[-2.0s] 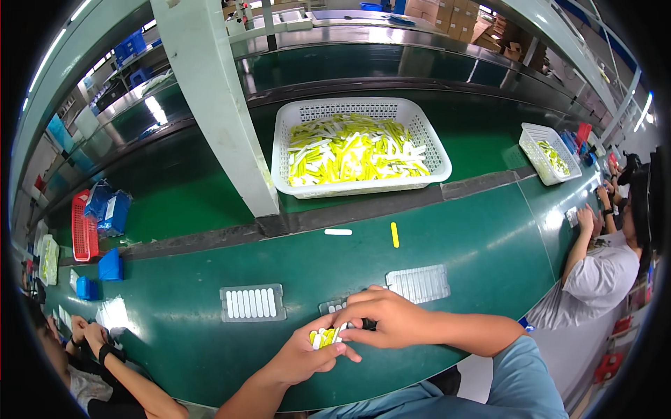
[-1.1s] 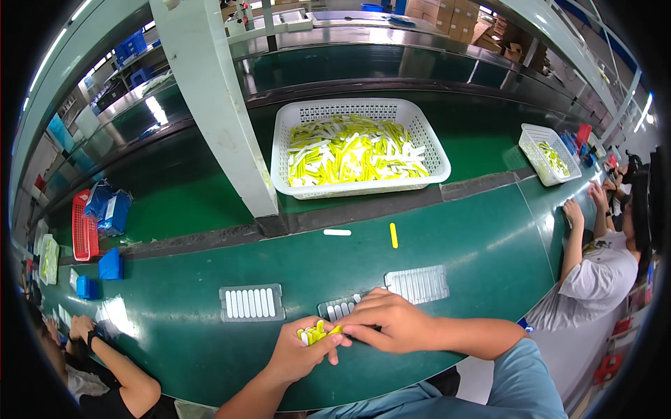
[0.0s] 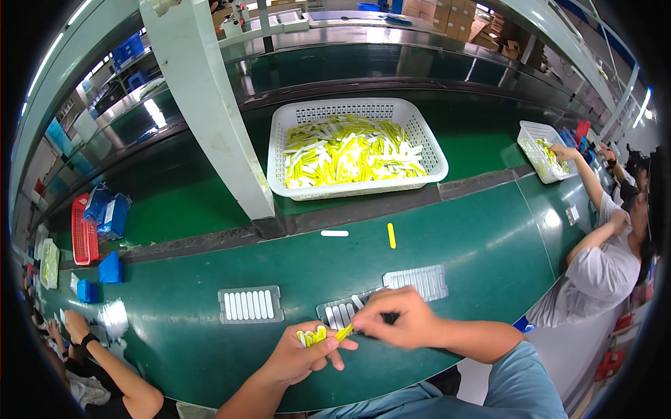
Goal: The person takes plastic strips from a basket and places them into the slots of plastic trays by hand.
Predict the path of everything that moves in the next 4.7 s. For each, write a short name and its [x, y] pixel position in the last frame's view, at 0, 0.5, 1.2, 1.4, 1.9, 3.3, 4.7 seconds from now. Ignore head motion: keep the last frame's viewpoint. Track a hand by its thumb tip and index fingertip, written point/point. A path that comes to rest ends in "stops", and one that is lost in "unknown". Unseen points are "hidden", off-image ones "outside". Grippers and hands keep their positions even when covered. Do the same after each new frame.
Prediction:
bunch of yellow and white plastic strips: [317, 335] [317, 331] [323, 339] [325, 344] [347, 353] [334, 341] [318, 330]
yellow and white plastic strip: [345, 332] [338, 327] [347, 331] [370, 293] [389, 307] [371, 328] [367, 320]
left hand: [333, 339]/[341, 337] [334, 334]/[340, 329] [343, 341]/[353, 334] [343, 347]/[351, 331] [353, 358]/[360, 319] [349, 343]/[356, 322] [332, 332]/[344, 330]
right hand: [362, 322]/[358, 319] [380, 300]/[382, 297] [362, 330]/[358, 320] [386, 298]/[385, 295] [401, 304]/[401, 302] [385, 337]/[389, 333] [402, 317]/[400, 311]

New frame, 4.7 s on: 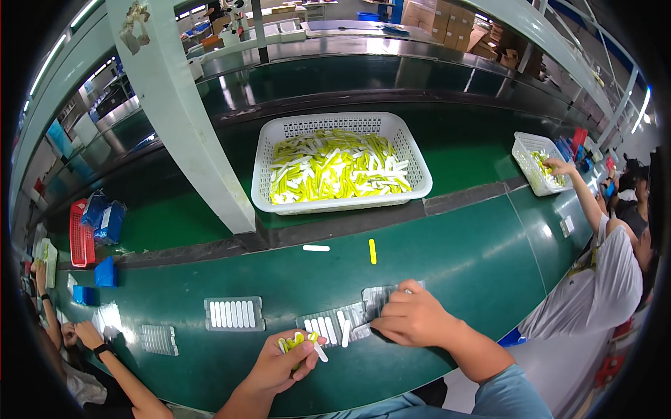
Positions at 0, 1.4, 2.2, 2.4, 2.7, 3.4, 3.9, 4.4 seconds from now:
bunch of yellow and white plastic strips: [298, 340] [298, 338] [303, 354] [295, 345] [280, 335] [286, 332] [315, 355] [313, 351]
yellow and white plastic strip: [320, 352] [322, 350] [330, 349] [331, 325] [349, 326] stops
left hand: [311, 343]/[324, 341] [312, 340]/[325, 338] [322, 351]/[332, 336] [315, 346]/[324, 329] [294, 331]/[303, 318] [299, 329]/[309, 318] [331, 350]/[329, 336] [328, 345]/[326, 331]
right hand: [382, 331]/[381, 325] [369, 343]/[359, 328] [337, 349]/[335, 355] [345, 328]/[345, 329] [352, 323]/[355, 317] [353, 353]/[347, 342] [362, 341]/[348, 317] [365, 344]/[351, 321]

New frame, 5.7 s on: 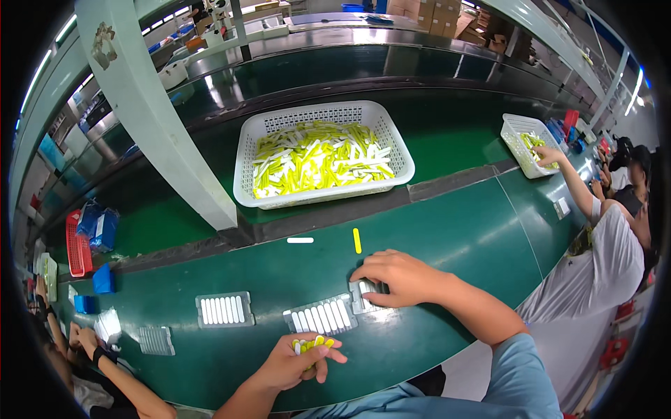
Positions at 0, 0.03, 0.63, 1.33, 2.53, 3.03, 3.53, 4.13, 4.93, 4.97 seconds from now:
bunch of yellow and white plastic strips: [312, 345] [311, 344] [313, 346] [311, 346] [318, 351] [320, 356] [316, 348] stops
yellow and white plastic strip: hidden hidden [329, 341] [324, 338] [333, 343] [375, 293] stops
yellow and white plastic strip: hidden hidden hidden hidden hidden [336, 350] [328, 338] [370, 298] [381, 289] [381, 289]
left hand: [326, 348]/[338, 343] [325, 348]/[337, 342] [326, 348]/[340, 339] [329, 349]/[342, 339] [334, 353]/[348, 344] [341, 357]/[355, 351] [332, 358]/[345, 336] [335, 358]/[348, 343] [332, 362]/[346, 345] [331, 363]/[345, 345]
right hand: [372, 295]/[361, 282] [372, 294]/[360, 279] [366, 286]/[361, 264] [372, 291]/[360, 269] [381, 285]/[377, 267] [380, 307]/[384, 304] [387, 314]/[384, 296] [382, 293]/[379, 291] [396, 284]/[386, 266] [396, 284]/[386, 265]

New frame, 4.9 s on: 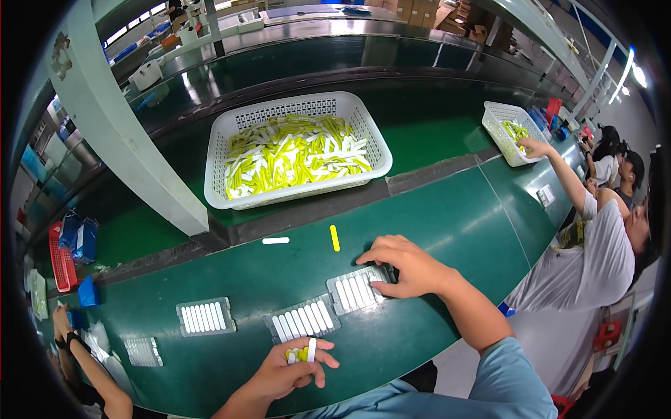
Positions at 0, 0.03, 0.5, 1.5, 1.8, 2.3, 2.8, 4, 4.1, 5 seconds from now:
bunch of yellow and white plastic strips: [299, 355] [299, 356] [308, 359] [306, 358] [305, 359] [305, 357] [305, 357] [310, 363] [305, 361] [368, 300]
yellow and white plastic strip: [311, 350] [311, 350] [324, 352] [363, 269] [370, 280] [367, 288] [367, 288] hidden hidden hidden
yellow and white plastic strip: hidden hidden hidden hidden hidden [317, 352] [378, 272] [373, 287] [373, 288] [388, 285]
yellow and white plastic strip: hidden hidden hidden hidden hidden hidden hidden [333, 323] [355, 291] [395, 265]
left hand: [318, 365]/[331, 346] [317, 366]/[330, 346] [323, 366]/[338, 344] [322, 368]/[338, 344] [321, 360]/[337, 348] [325, 366]/[337, 343] [324, 366]/[335, 340] [317, 375]/[339, 341] [311, 374]/[331, 344] [381, 300]/[367, 298]
right hand: [378, 282]/[366, 264] [378, 282]/[366, 263] [343, 340]/[338, 328] [378, 268]/[374, 269] [376, 280]/[364, 270] [364, 294]/[358, 281] [387, 269]/[385, 270] [350, 315]/[346, 314] [369, 282]/[368, 282] [404, 258]/[407, 256]

